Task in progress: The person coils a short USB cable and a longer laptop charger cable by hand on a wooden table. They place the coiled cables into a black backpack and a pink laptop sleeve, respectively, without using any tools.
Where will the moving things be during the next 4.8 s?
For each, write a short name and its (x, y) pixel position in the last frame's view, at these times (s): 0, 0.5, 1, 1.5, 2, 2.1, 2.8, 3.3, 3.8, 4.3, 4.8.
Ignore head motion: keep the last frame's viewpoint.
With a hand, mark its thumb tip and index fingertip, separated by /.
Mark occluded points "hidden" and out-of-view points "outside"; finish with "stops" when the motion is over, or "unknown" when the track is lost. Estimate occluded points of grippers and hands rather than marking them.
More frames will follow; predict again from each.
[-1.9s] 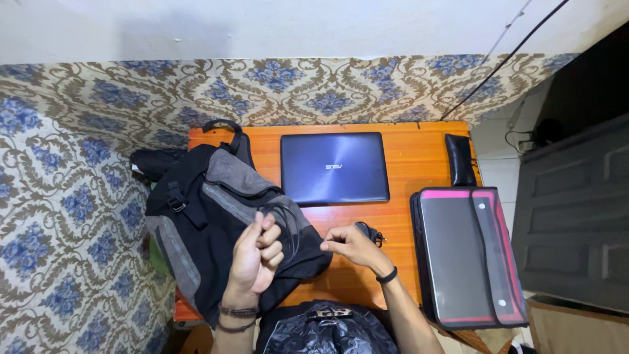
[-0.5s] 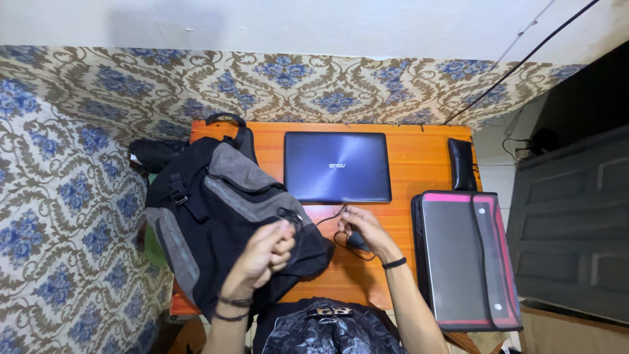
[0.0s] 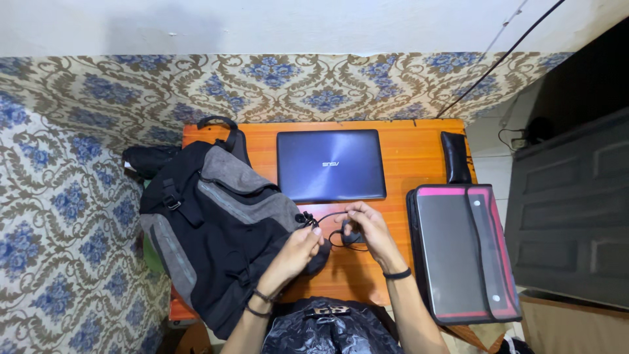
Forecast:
black laptop charger with cable: (310, 222) (314, 217) (314, 217) (312, 216) (314, 206) (310, 201) (277, 178) (232, 170) (185, 177) (222, 180) (143, 180)
left hand: (317, 229)/(320, 243) (309, 230)/(311, 244) (317, 226)/(325, 238) (307, 219)/(322, 218) (297, 208)/(307, 216) (295, 205)/(305, 216) (246, 184)/(260, 198) (199, 173)/(217, 183) (151, 181)/(170, 188) (203, 178)/(217, 186) (106, 181)/(127, 187)
right hand: (353, 210)/(348, 211) (359, 214)/(355, 215) (345, 223)/(342, 220) (321, 244)/(321, 222) (329, 245)/(331, 241) (333, 242)/(335, 240) (371, 217)/(376, 227) (362, 220)/(356, 230) (348, 207)/(333, 199) (362, 238)/(364, 212) (416, 200)/(427, 205)

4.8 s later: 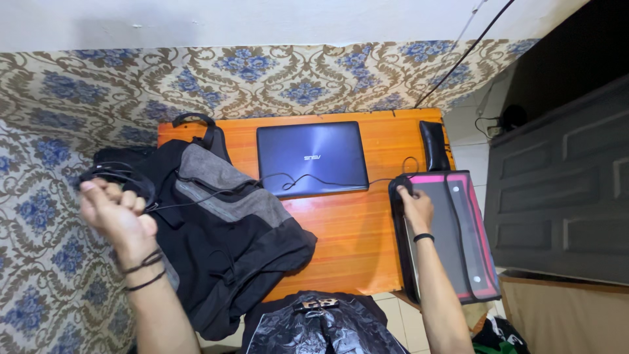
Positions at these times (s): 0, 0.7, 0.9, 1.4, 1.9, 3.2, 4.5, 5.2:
black laptop charger with cable: (120, 181) (249, 171) (256, 169) (230, 158) (269, 166) (352, 184) (357, 198) (352, 204)
left hand: (81, 183)/(104, 189) (230, 164)/(241, 173) (236, 160)/(247, 170) (206, 153)/(220, 164) (252, 158)/(262, 170) (342, 174)/(353, 181) (361, 206)/(369, 208) (337, 194)/(345, 208)
right hand: (399, 187)/(410, 192) (432, 202)/(405, 209) (416, 209)/(397, 214) (390, 217)/(374, 222) (436, 201)/(434, 207) (369, 220)/(369, 228) (365, 210)/(364, 204) (364, 235)/(368, 233)

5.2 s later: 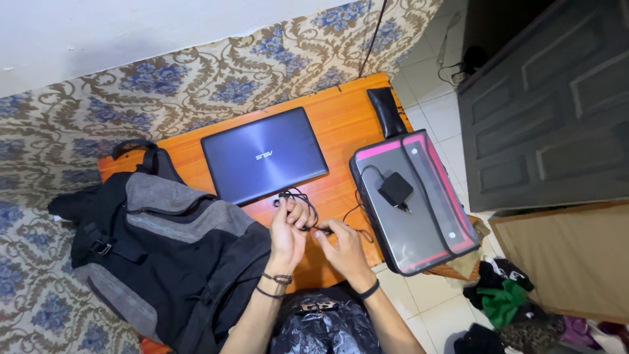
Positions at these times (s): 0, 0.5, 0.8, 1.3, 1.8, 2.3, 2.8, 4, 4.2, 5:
black laptop charger with cable: (298, 204) (305, 202) (281, 192) (312, 189) (322, 177) (335, 188) (338, 195) (318, 202) (317, 201) (291, 115)
left hand: (280, 196)/(291, 210) (283, 193)/(287, 207) (254, 182)/(261, 194) (307, 198)/(315, 209) (334, 191)/(336, 189) (318, 180)/(340, 184) (338, 194)/(353, 200) (313, 188)/(323, 200) (319, 193)/(330, 198) (301, 119)/(305, 142)
right hand: (317, 232)/(322, 229) (340, 237)/(343, 237) (356, 230)/(347, 228) (350, 203)/(347, 205) (368, 217)/(363, 221) (350, 225)/(350, 227) (348, 214)/(356, 222) (340, 223)/(344, 217) (348, 218)/(350, 214) (346, 212)/(340, 187)

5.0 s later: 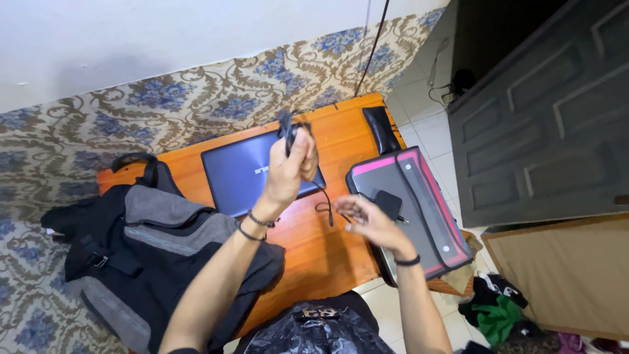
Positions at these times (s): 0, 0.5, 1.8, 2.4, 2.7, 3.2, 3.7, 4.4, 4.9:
black laptop charger with cable: (292, 133) (246, 95) (297, 157) (298, 156) (289, 154) (318, 175) (318, 181) (285, 161) (239, 188)
left hand: (302, 136)/(305, 157) (257, 100)/(268, 125) (324, 166)/(322, 164) (326, 154)/(323, 154) (319, 152)/(316, 153) (341, 177)/(337, 179) (344, 180)/(342, 182) (302, 153)/(300, 159) (261, 179)/(260, 181)
right hand: (343, 226)/(337, 201) (329, 191)/(336, 201) (364, 204)/(353, 217) (395, 213)/(392, 210) (420, 216)/(415, 223) (436, 198)/(429, 194) (385, 230)/(415, 218) (451, 252)/(407, 248) (423, 211)/(409, 199)

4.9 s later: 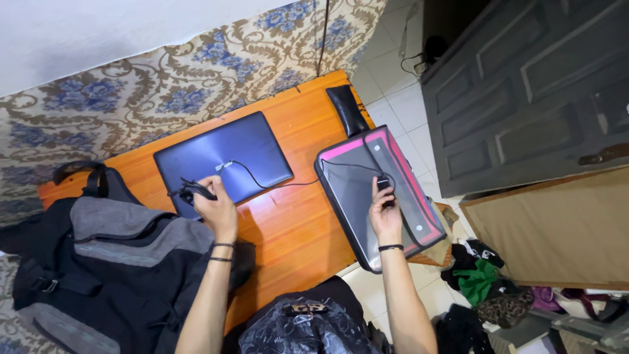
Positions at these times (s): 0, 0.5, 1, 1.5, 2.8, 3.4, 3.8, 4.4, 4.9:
black laptop charger with cable: (197, 191) (186, 196) (197, 176) (209, 178) (210, 213) (235, 220) (227, 229) (230, 225) (268, 229)
left hand: (218, 179)/(216, 182) (209, 184)/(208, 186) (225, 162)/(223, 166) (236, 168)/(234, 170) (192, 197)/(198, 226) (243, 223)/(259, 238) (221, 217)/(253, 214) (204, 209)/(203, 233) (278, 233)/(271, 257)
right hand: (395, 192)/(380, 181) (371, 206)/(351, 207) (382, 212)/(364, 225) (375, 207)/(407, 196) (273, 182)/(270, 191) (259, 188)/(253, 201) (233, 230)/(236, 223) (274, 253)/(279, 254) (284, 215)/(287, 213)

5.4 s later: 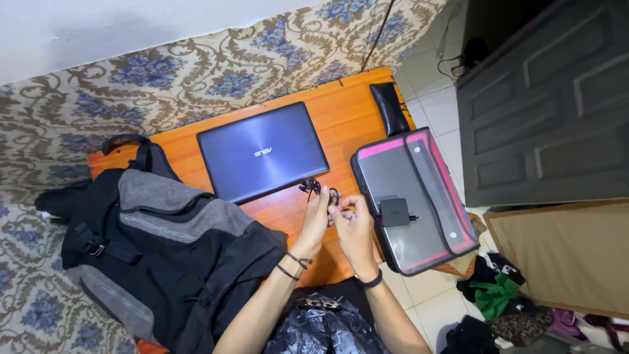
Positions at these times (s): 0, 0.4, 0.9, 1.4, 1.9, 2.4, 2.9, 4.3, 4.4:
black laptop charger with cable: (320, 194) (327, 206) (334, 206) (345, 219) (334, 205) (290, 200) (274, 205) (219, 268) (213, 265)
left hand: (324, 189)/(338, 200) (318, 187)/(326, 198) (325, 180)/(326, 193) (357, 205)/(344, 218) (349, 208)/(352, 224) (294, 189)/(306, 200) (266, 195)/(278, 209) (219, 273)/(225, 273) (214, 257)/(213, 263)
right hand: (332, 210)/(339, 207) (335, 226)/(342, 223) (360, 229)/(369, 232) (376, 208)/(384, 213) (368, 195)/(369, 206) (306, 223)/(306, 227) (290, 246)/(296, 233) (224, 273)/(209, 268) (221, 267)/(209, 263)

